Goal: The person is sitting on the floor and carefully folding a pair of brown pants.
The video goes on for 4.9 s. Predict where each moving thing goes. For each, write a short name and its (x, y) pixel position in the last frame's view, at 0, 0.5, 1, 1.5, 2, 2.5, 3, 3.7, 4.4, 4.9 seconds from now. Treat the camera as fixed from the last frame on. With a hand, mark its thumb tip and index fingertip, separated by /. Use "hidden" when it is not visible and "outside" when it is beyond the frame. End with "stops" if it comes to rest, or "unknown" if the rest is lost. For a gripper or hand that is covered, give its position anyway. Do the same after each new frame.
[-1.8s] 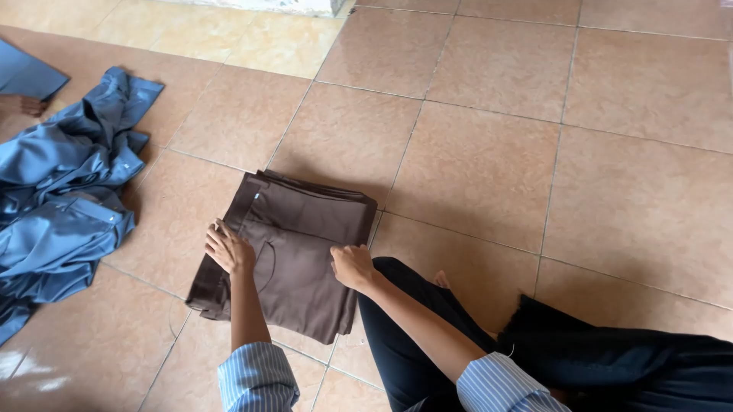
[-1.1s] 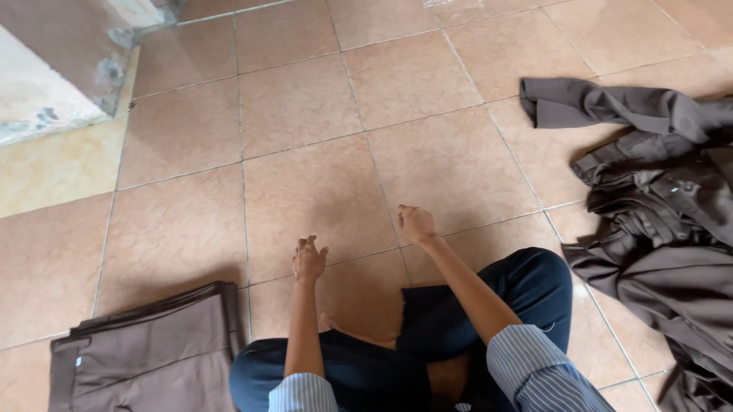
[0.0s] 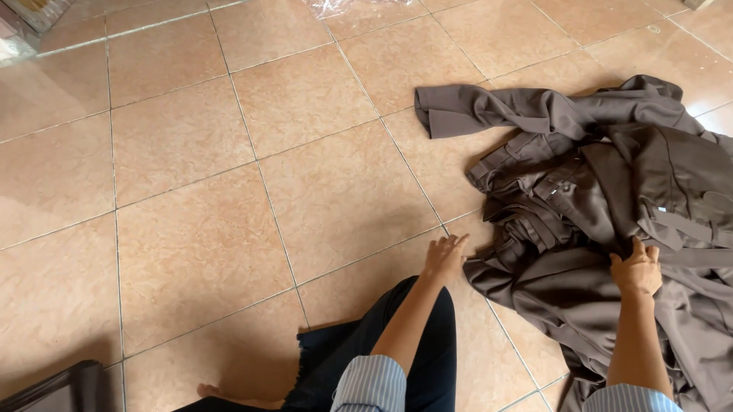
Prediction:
brown pants: (681, 206) (658, 213) (553, 227) (525, 234) (484, 237) (386, 250) (305, 293) (269, 256) (300, 244) (297, 247)
left hand: (463, 257)/(467, 233) (466, 268)/(459, 251) (425, 216)/(416, 217) (401, 228)/(393, 215) (367, 242)/(346, 214) (202, 280)/(197, 258) (81, 273)/(64, 271) (10, 274)/outside (125, 333)/(146, 340) (122, 345)/(110, 363)
right hand: (614, 256)/(637, 238) (570, 202)/(580, 204) (417, 199)/(423, 195) (453, 235)/(440, 201) (353, 229)/(352, 218) (361, 258)/(355, 241) (356, 293)/(353, 271) (391, 206)/(393, 187) (374, 258)/(361, 254) (377, 259)/(382, 260)

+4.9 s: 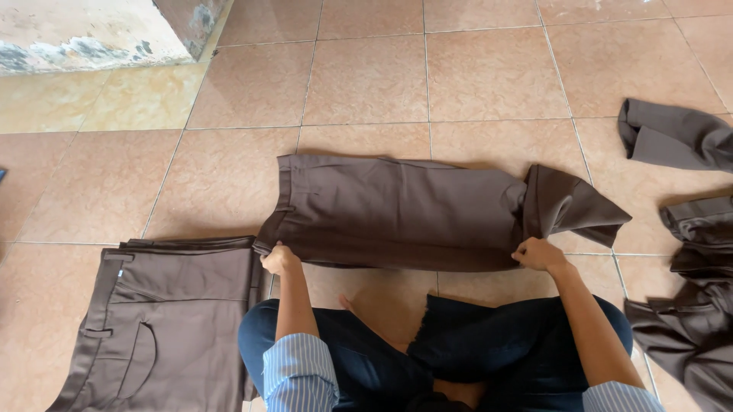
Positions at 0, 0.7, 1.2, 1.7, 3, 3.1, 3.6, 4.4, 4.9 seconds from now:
brown pants: (441, 215) (441, 225) (405, 228) (415, 232) (464, 219) (464, 218) (474, 217) (477, 216) (477, 210)
left hand: (279, 242)/(265, 252) (281, 251)/(260, 277) (461, 250)/(442, 231) (491, 305)/(493, 284) (309, 254)/(302, 269) (308, 256)/(302, 273) (408, 240)/(382, 228) (410, 241)/(392, 226) (409, 241)/(394, 226)
right hand: (516, 255)/(518, 258) (528, 232)/(539, 213) (477, 285)/(468, 268) (472, 247)/(473, 237) (653, 254)/(662, 256) (670, 256)/(679, 257) (638, 250)/(650, 226) (553, 178)/(552, 160) (553, 166)/(555, 160)

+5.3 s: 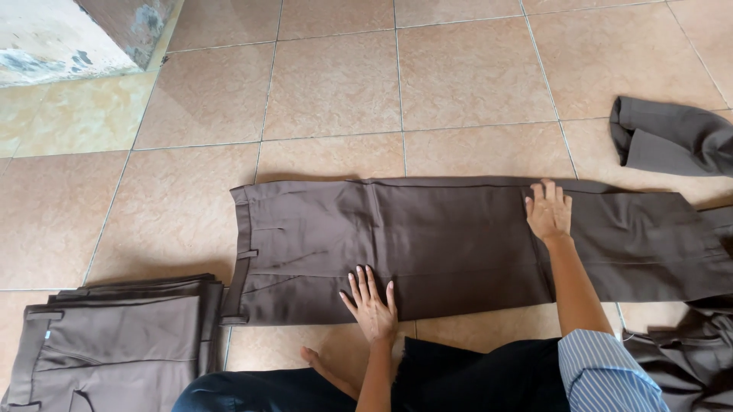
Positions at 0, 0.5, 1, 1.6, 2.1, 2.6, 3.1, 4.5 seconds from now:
brown pants: (458, 247) (460, 245) (461, 242) (460, 242) (462, 251) (462, 255) (457, 246) (444, 256)
left hand: (391, 283)/(366, 267) (361, 298)/(350, 284) (375, 317)/(376, 313) (413, 298)/(408, 305) (410, 319)/(405, 320) (414, 323)/(415, 328) (416, 324)/(418, 328) (365, 270)/(337, 253)
right hand: (528, 200)/(534, 185) (442, 265)/(439, 244) (419, 305)/(418, 271) (432, 310)/(424, 299) (423, 325)/(426, 315) (490, 212)/(487, 194) (499, 187)/(500, 182) (423, 250)/(426, 229)

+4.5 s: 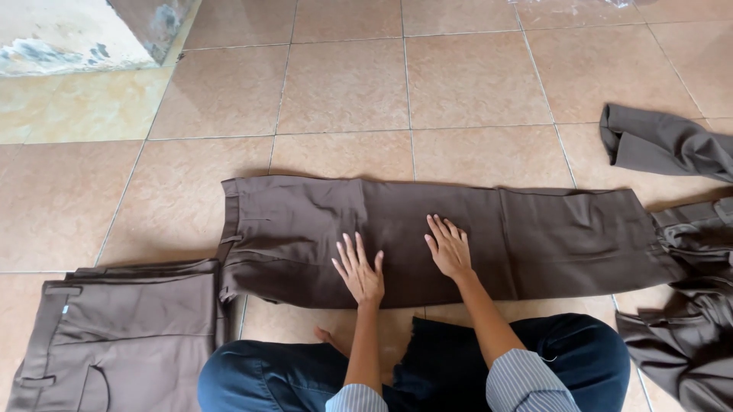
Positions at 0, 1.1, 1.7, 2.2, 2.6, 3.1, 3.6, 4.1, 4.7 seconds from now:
brown pants: (447, 243) (439, 245) (439, 247) (438, 243) (440, 238) (465, 235) (466, 240) (468, 238) (462, 241)
left hand: (375, 251)/(349, 236) (380, 256)/(354, 237) (380, 255)/(354, 238) (381, 255)/(356, 237) (375, 256)/(353, 239) (310, 255)/(287, 244) (357, 240)/(342, 219) (378, 230)/(368, 201) (328, 194)/(307, 178)
right hand: (428, 235)/(430, 216) (533, 226)/(530, 204) (575, 226)/(589, 207) (537, 225)/(549, 201) (530, 245)/(536, 219) (563, 243)/(571, 219) (514, 240)/(520, 228) (394, 259)/(393, 238) (394, 258)/(391, 237)

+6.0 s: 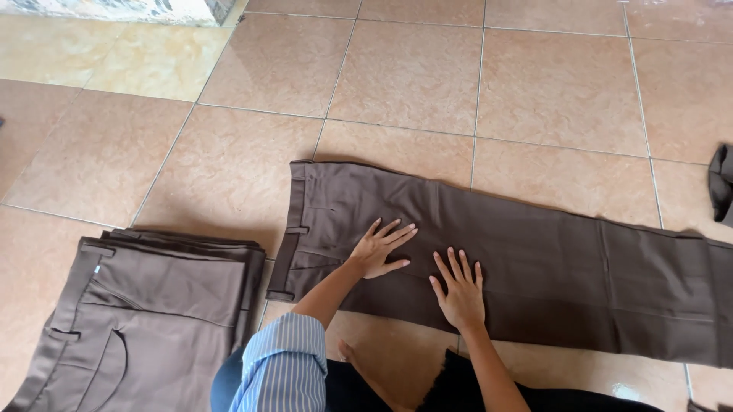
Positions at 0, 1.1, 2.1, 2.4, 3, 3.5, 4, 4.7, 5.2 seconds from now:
brown pants: (510, 269) (507, 272) (512, 258) (499, 248) (500, 247) (495, 250) (486, 251) (491, 253) (493, 251)
left hand: (407, 262)/(412, 230) (331, 285)/(338, 246) (418, 277)/(406, 251) (420, 271)/(403, 243) (424, 273)/(410, 242) (425, 272)/(406, 242) (418, 273)/(400, 243) stops
right hand: (432, 279)/(434, 254) (428, 282)/(432, 257) (422, 266)/(424, 242) (427, 255)/(425, 231) (564, 228)/(572, 210) (600, 279)/(609, 255) (720, 297)/(730, 286) (711, 292)/(732, 279) (544, 255)/(546, 228)

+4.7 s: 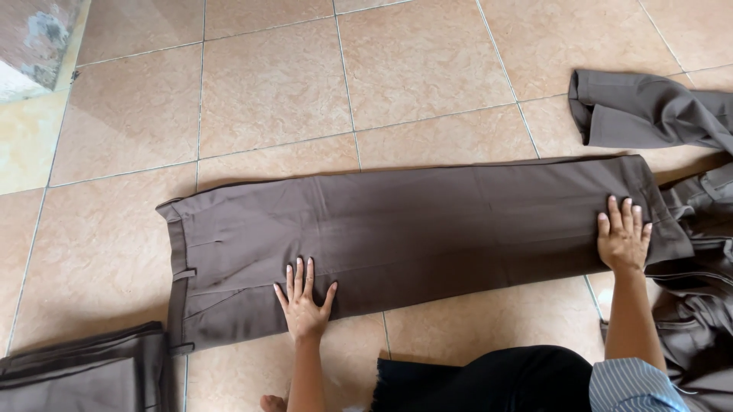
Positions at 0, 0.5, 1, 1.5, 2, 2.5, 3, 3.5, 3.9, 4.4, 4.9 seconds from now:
left hand: (336, 285)/(310, 261) (337, 285)/(311, 260) (337, 282)/(312, 258) (336, 283)/(310, 259) (337, 282)/(312, 258) (338, 283)/(312, 258) (338, 283)/(316, 259) (349, 283)/(341, 253) (246, 275)/(230, 253) (253, 251)/(234, 229) (274, 235)/(256, 210)
right hand: (598, 214)/(613, 197) (452, 227)/(447, 200) (595, 192)/(615, 181) (488, 234)/(485, 205) (575, 215)/(598, 198) (596, 224)/(626, 211) (363, 289)/(357, 258) (350, 295)/(350, 265) stops

